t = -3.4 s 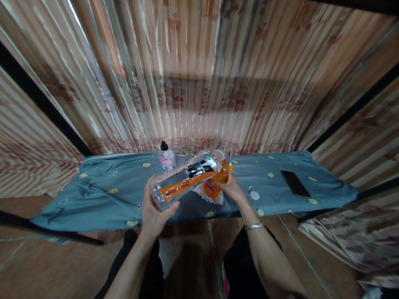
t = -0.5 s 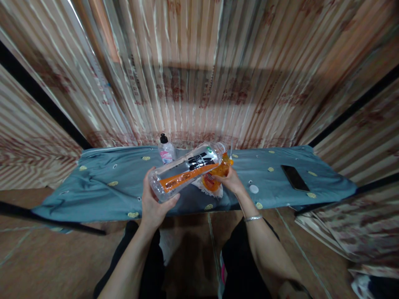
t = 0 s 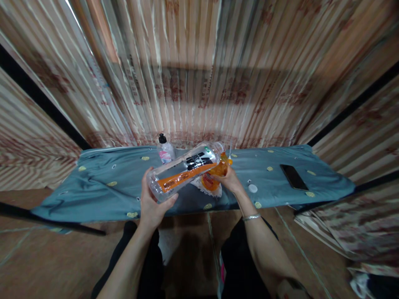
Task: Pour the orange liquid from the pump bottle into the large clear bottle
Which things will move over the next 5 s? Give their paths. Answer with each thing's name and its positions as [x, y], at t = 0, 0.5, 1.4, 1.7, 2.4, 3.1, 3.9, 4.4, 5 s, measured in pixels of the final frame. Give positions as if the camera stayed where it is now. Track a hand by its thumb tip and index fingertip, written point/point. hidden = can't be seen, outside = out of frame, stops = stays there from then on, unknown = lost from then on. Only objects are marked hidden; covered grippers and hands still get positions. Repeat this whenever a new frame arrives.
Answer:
left hand: [178, 192]/[153, 169] [178, 193]/[151, 168] [177, 192]/[154, 170] [178, 193]/[156, 173] stops

